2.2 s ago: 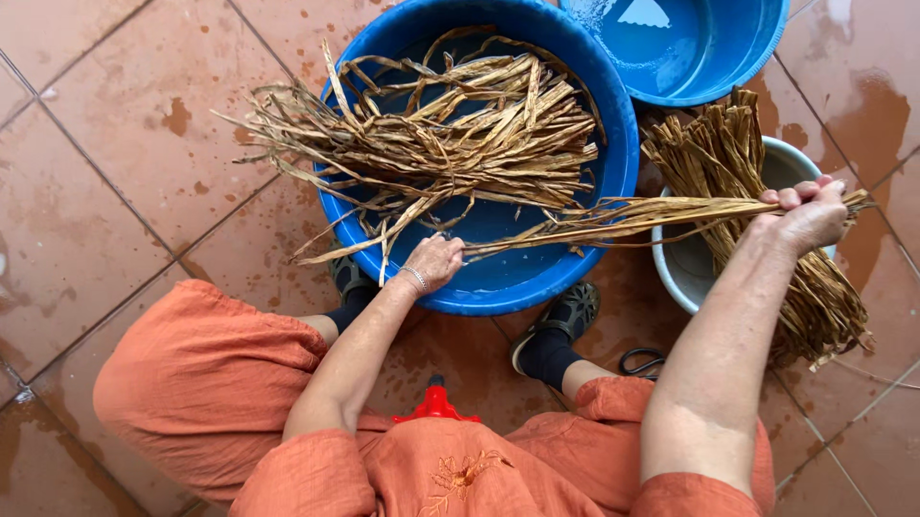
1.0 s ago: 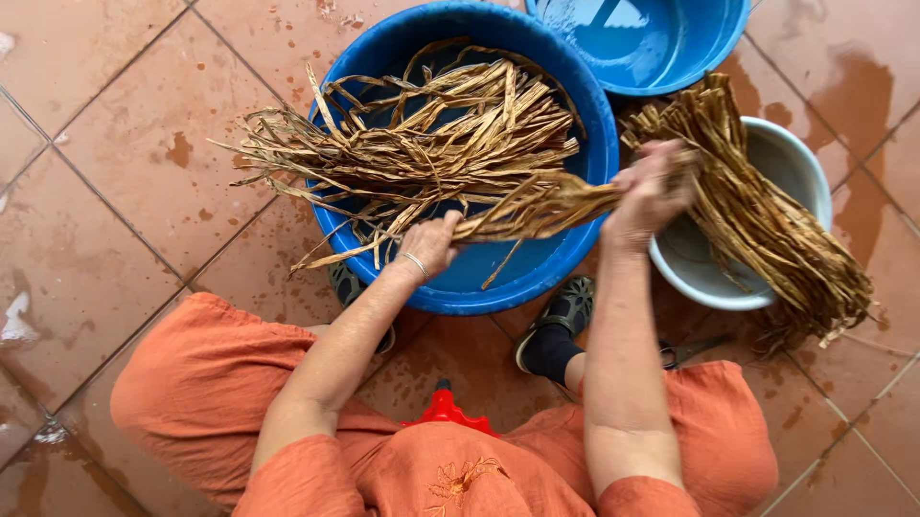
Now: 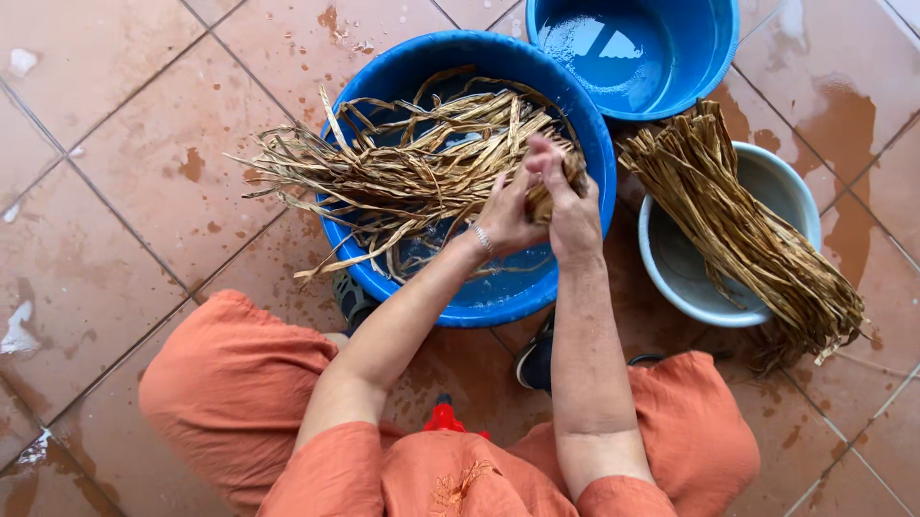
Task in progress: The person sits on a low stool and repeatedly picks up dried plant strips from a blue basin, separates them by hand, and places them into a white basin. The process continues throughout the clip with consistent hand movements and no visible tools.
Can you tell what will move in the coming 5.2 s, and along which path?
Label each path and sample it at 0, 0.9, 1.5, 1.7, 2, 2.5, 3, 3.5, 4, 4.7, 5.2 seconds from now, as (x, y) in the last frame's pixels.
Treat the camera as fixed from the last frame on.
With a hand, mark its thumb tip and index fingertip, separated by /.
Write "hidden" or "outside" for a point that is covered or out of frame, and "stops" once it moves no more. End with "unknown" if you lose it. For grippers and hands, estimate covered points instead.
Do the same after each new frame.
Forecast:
bundle of dried plant strips: (549, 187) (428, 104) (318, 117) (303, 133) (263, 136) (405, 107) (774, 226) hidden hidden hidden hidden
bundle of dried plant strips: hidden hidden hidden hidden hidden hidden hidden hidden hidden (541, 239) (576, 220)
left hand: (552, 228)/(538, 168) outside/(417, 7) outside outside/(113, 14) (90, 1)/(127, 29) outside/(250, 4) (707, 133)/(696, 133) (544, 179)/(549, 179) (482, 263)/(489, 233) (534, 248)/(529, 230) (569, 226)/(564, 230)
right hand: (551, 156)/(538, 154) (431, 141)/(425, 162) (422, 220)/(422, 209) (428, 225)/(433, 212) (410, 214)/(423, 229) (547, 179)/(545, 169) (889, 313)/(886, 308) (811, 305)/(842, 279) (628, 232)/(627, 214) (572, 207)/(561, 206) (602, 193)/(581, 197)

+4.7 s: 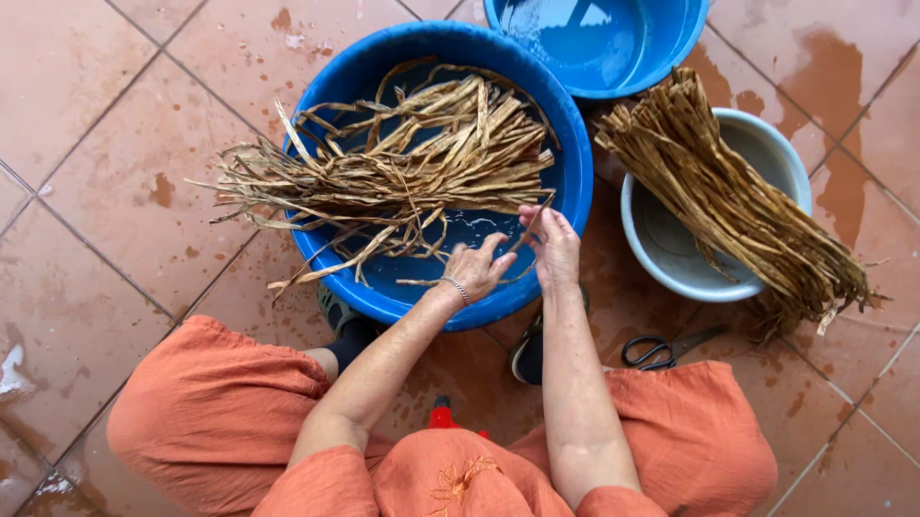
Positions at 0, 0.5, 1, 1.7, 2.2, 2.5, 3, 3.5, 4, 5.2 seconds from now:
bundle of dried plant strips: (517, 244) (550, 223) (577, 243) (519, 267) (473, 295) (516, 274) (578, 202) (564, 221) (607, 228) (491, 283)
left hand: (511, 254)/(505, 236) (543, 229)/(540, 233) (536, 267)/(532, 267) (458, 281)/(476, 254) (426, 290)/(418, 278) (504, 223)/(496, 190) (574, 215)/(568, 217) (551, 238)/(544, 239) (483, 282)/(477, 282) (477, 277)/(475, 273)
right hand: (546, 210)/(535, 209) (573, 194)/(553, 199) (686, 169)/(675, 172) (558, 196)/(560, 217) (513, 233)/(515, 236) (538, 201)/(539, 206) (597, 179)/(583, 182) (618, 169)/(616, 163) (785, 141)/(779, 129) (518, 236)/(520, 239)

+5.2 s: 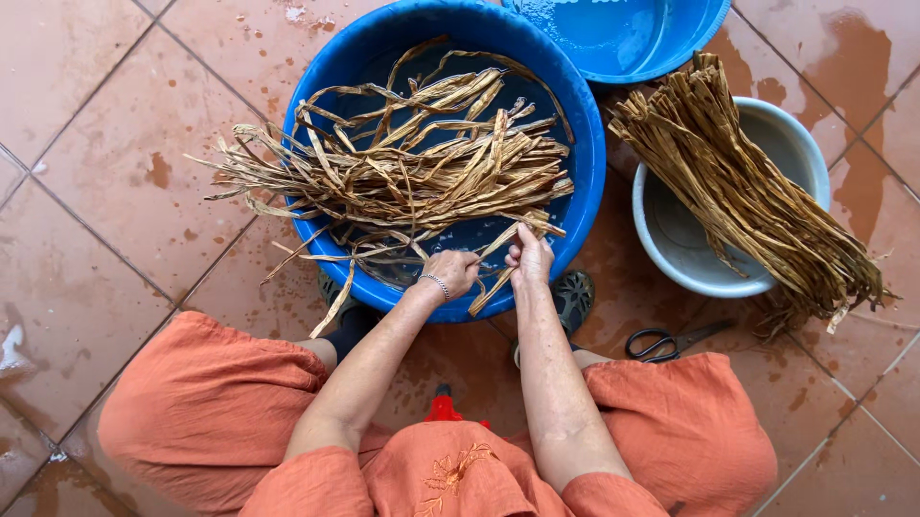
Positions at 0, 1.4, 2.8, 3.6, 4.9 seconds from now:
bundle of dried plant strips: (492, 273) (554, 231) (498, 275) (510, 256) (521, 244)
left hand: (478, 267)/(476, 262) (534, 249)/(530, 248) (480, 217)/(479, 213) (511, 210)/(513, 209) (415, 270)/(415, 259)
right hand: (521, 225)/(524, 229) (626, 170)/(614, 171) (526, 213)/(527, 218) (518, 203)/(512, 200) (620, 192)/(607, 197)

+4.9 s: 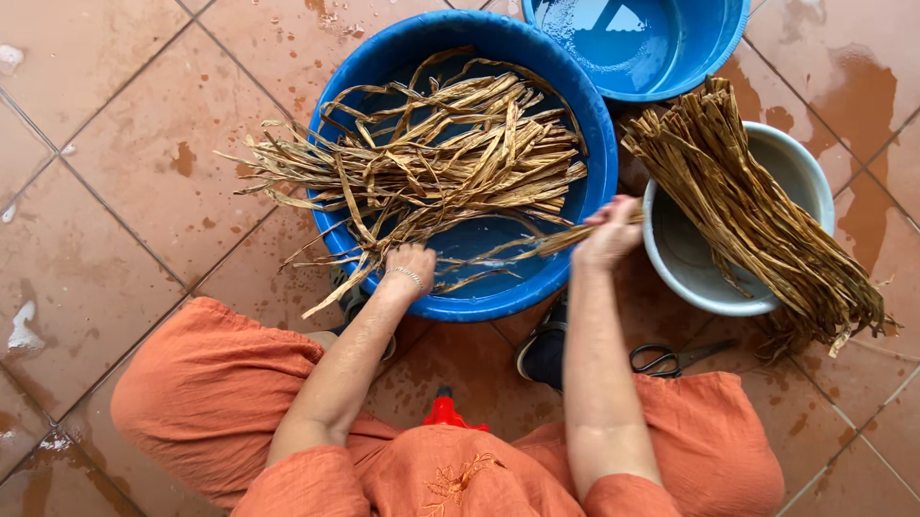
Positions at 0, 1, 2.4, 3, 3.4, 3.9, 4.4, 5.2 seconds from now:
bundle of dried plant strips: (532, 247) (510, 266) (578, 241) (550, 239) (497, 276) (515, 257) (545, 239) (522, 254)
left hand: (426, 268)/(426, 258) (483, 221)/(482, 216) (485, 269)/(482, 267) (429, 271)/(427, 265) (499, 227)/(497, 215) (506, 227)/(510, 232) (527, 240)/(531, 239) (436, 268)/(444, 258)
right hand: (632, 200)/(619, 204) (539, 213)/(531, 214) (708, 190)/(696, 190) (691, 199)/(671, 201) (519, 231)/(517, 237) (528, 208)/(523, 209) (583, 197)/(572, 200) (610, 197)/(597, 200)

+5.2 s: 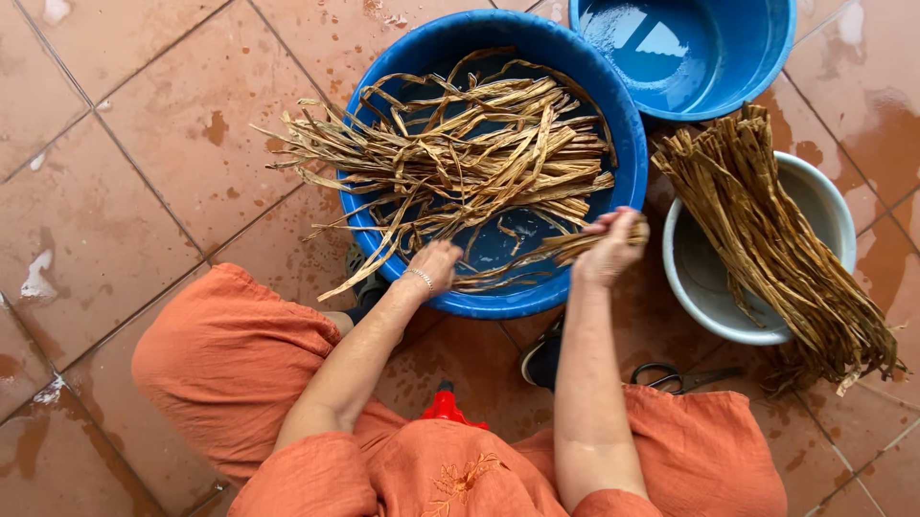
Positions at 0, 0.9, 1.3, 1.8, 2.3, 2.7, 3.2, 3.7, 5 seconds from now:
bundle of dried plant strips: (539, 258) (535, 251) (559, 239) (581, 238) (564, 239) (499, 263) (537, 236) (532, 246) (531, 237)
left hand: (451, 265)/(460, 256) (534, 228)/(534, 224) (550, 234)/(551, 242) (520, 260)/(517, 263) (445, 263)/(454, 256) (509, 208)/(509, 204) (518, 210)/(519, 208) (539, 212)/(540, 214) (454, 242)/(459, 233)
right hand: (633, 211)/(620, 213) (554, 199)/(552, 194) (591, 203)/(575, 205) (702, 200)/(693, 196) (691, 206)/(678, 205) (486, 238)/(484, 244) (578, 192)/(572, 190) (545, 206)/(538, 199) (615, 191)/(606, 192)

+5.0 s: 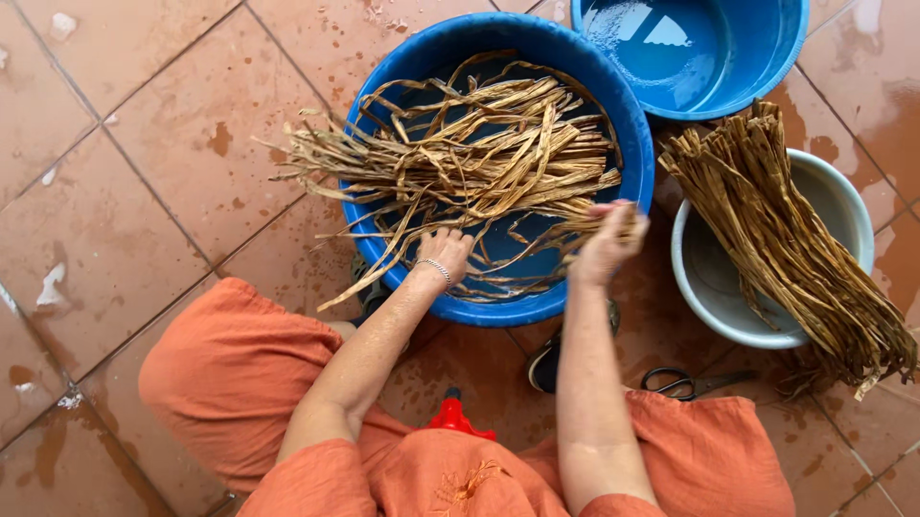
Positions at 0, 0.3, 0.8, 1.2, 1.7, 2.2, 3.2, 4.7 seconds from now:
bundle of dried plant strips: (539, 251) (535, 270) (537, 252) (544, 251) (543, 239) (553, 247) (602, 247) (533, 262)
left hand: (461, 255)/(467, 245) (527, 197)/(521, 190) (524, 192)/(524, 189) (541, 254)/(543, 239) (553, 229)/(544, 230) (544, 260)/(536, 256) (463, 266)/(461, 265) (544, 216)/(541, 223)
right hand: (624, 207)/(615, 207) (494, 247)/(493, 247) (557, 206)/(563, 210) (570, 214)/(573, 211) (570, 208)/(554, 210) (609, 200)/(595, 204) (783, 200)/(766, 201) (551, 213)/(547, 210)

